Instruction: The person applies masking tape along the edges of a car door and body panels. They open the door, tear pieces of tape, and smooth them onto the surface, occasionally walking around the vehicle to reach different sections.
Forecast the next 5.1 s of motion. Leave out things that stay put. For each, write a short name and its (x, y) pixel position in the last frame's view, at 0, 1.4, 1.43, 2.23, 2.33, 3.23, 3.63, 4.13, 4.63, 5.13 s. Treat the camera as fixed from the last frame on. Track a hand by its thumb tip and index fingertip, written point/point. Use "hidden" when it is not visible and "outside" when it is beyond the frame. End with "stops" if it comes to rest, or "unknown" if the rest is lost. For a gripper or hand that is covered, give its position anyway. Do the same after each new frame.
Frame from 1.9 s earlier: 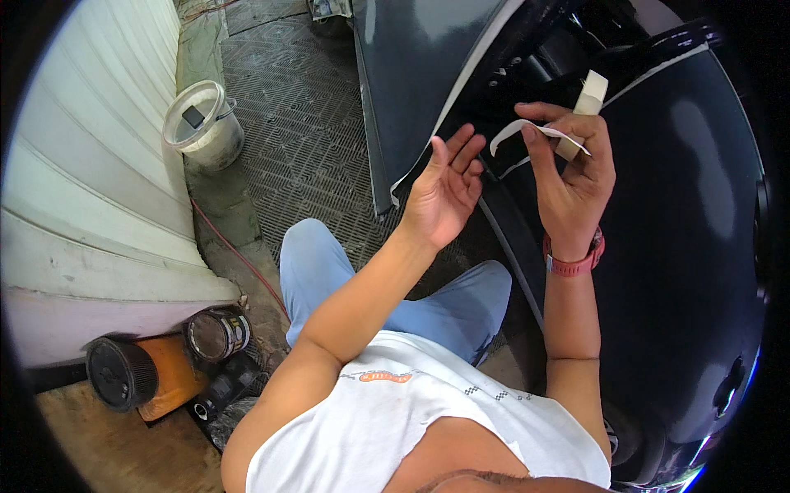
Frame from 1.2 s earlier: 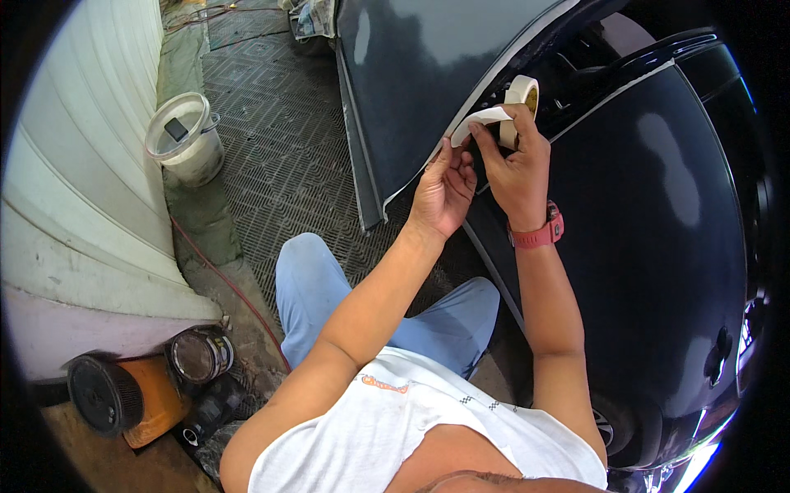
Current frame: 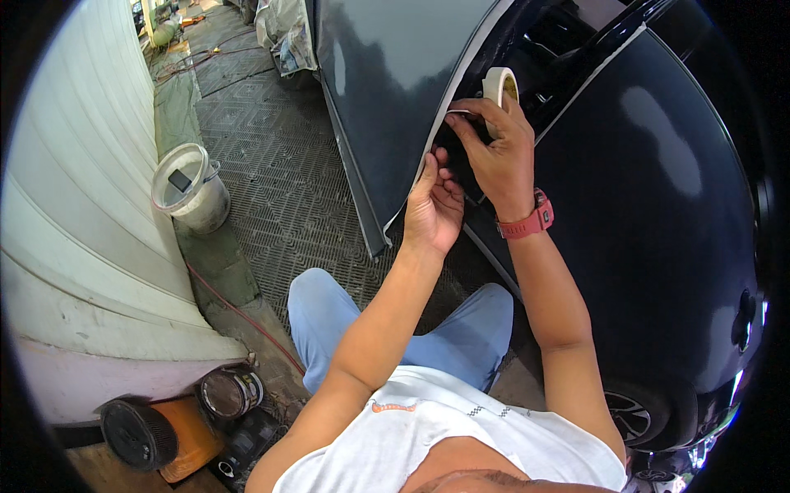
roll of masking tape: (500, 96) (498, 91) (501, 92) (390, 291) (414, 283) (459, 218) (435, 213) (471, 207) (459, 206) (441, 207)
strip of masking tape: (438, 126) (428, 123) (427, 124) (412, 120) stops
strip of masking tape: hidden hidden hidden (384, 287) (352, 252) (427, 215) (408, 209) (452, 207) (443, 200) (417, 204)
left hand: (424, 155)/(428, 148) (429, 175)/(422, 150) (429, 178)/(422, 152) (384, 278)/(381, 277) (328, 237)/(327, 238) (399, 179)/(406, 163) (388, 205)/(383, 187) (390, 201)/(413, 199) (405, 203)/(414, 198) (396, 232)/(406, 220)
right hand: (455, 120)/(461, 109) (447, 92)/(466, 88) (448, 92)/(465, 87) (386, 300)/(385, 293) (396, 321)/(404, 311) (432, 222)/(433, 226) (409, 213)/(405, 216) (446, 214)/(451, 208) (445, 210)/(446, 204) (417, 210)/(418, 211)

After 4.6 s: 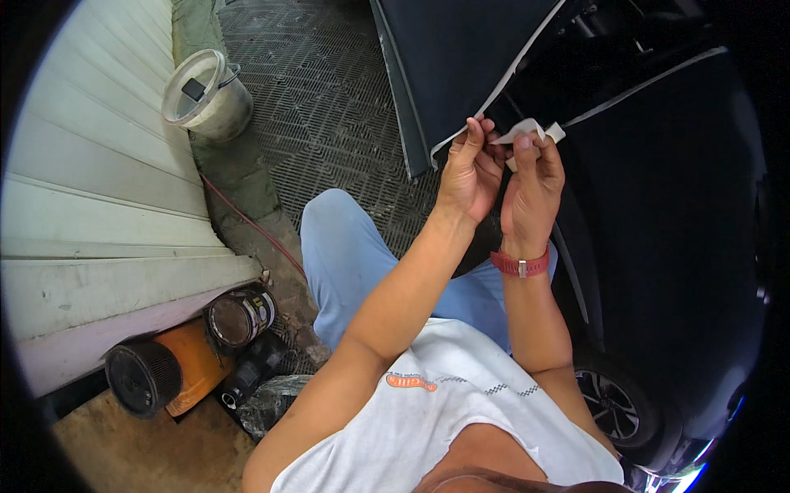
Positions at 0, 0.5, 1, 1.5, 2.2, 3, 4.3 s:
roll of masking tape: (538, 143) (512, 137) (544, 135) (545, 113) (542, 113) (543, 108) (519, 91)
strip of masking tape: (518, 129) (481, 126) (475, 152) (473, 133) (470, 128) (472, 124) (477, 106)
left hand: (466, 122)/(478, 117) (449, 157)/(462, 143) (461, 161)/(460, 159) (468, 143)/(469, 142) (462, 136)/(469, 141) (464, 138)/(467, 137) (444, 117)/(452, 116)
right hand: (520, 143)/(521, 135) (481, 135)/(482, 136) (486, 143)/(497, 135) (491, 128)/(497, 122) (490, 120)/(498, 122) (497, 116)/(502, 114) (472, 90)/(490, 88)

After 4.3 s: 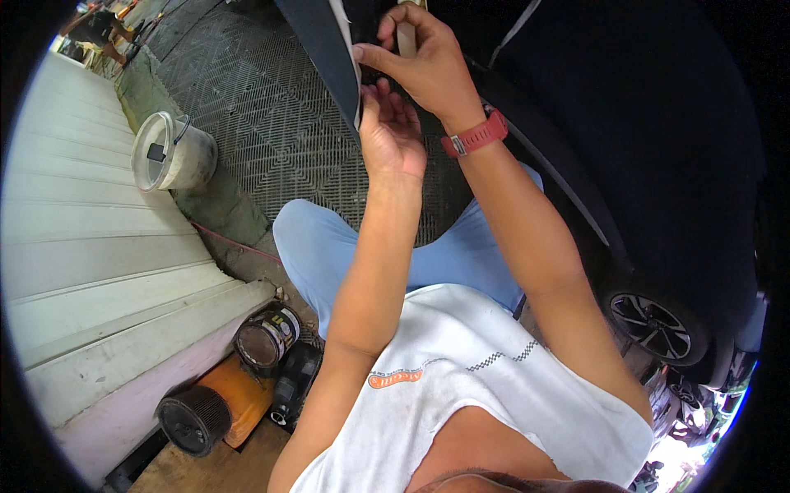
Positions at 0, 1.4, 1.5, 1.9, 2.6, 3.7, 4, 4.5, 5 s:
roll of masking tape: (409, 30) (429, 133) (443, 116) (441, 67) (423, 62) (426, 59) (430, 62) (428, 41) (454, 36)
strip of masking tape: hidden (405, 153) (406, 142) (396, 123) (387, 117) (380, 107) (377, 103) (371, 99) (370, 106)
left hand: (359, 88)/(370, 83) (366, 175)/(382, 160) (362, 163)/(382, 151) (333, 134)/(374, 108) (362, 130)/(384, 120) (372, 119)/(380, 110) (363, 125)/(372, 113) (362, 125)/(371, 113) (373, 147)/(384, 134)
right hand: (357, 53)/(379, 41) (404, 159)/(407, 153) (409, 148)/(412, 140) (407, 123)/(391, 108) (388, 120)/(379, 106) (389, 110)/(380, 95) (387, 110)/(383, 95) (380, 92)/(379, 83) (393, 72)/(407, 58)

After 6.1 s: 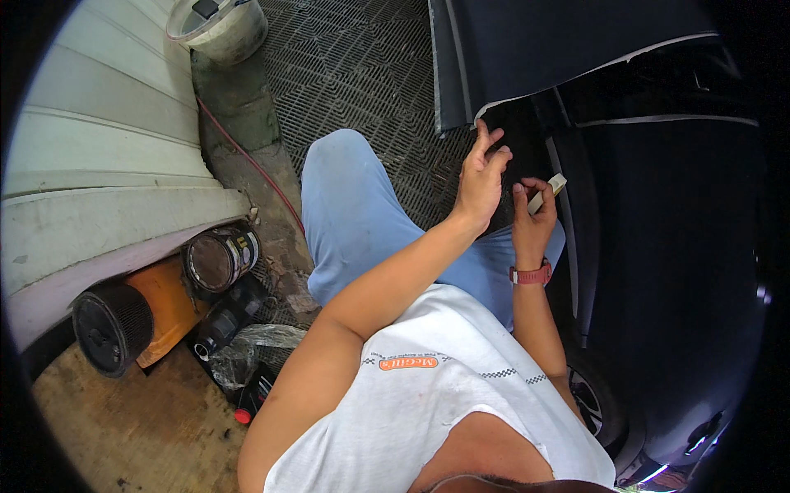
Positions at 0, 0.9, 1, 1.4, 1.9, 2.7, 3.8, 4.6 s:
roll of masking tape: (547, 194) (473, 195) (477, 194) (500, 169) (550, 131) (537, 114) (541, 113) (554, 111)
short piece of masking tape: hidden (443, 178) (404, 135) (481, 154) (498, 137) (481, 134) (479, 123) (473, 118)
left hand: (505, 148)/(483, 121) (434, 152)/(430, 149) (404, 133)/(401, 130) (465, 163)/(470, 151) (470, 130)/(450, 97) (467, 147)/(459, 142) (468, 130)/(470, 132) (467, 125)/(461, 131)
right hand: (517, 186)/(522, 185) (451, 202)/(454, 185) (452, 208)/(472, 180) (488, 162)/(489, 154) (505, 144)/(509, 135) (495, 137)/(489, 125) (490, 125)/(494, 121) (491, 111)/(506, 109)

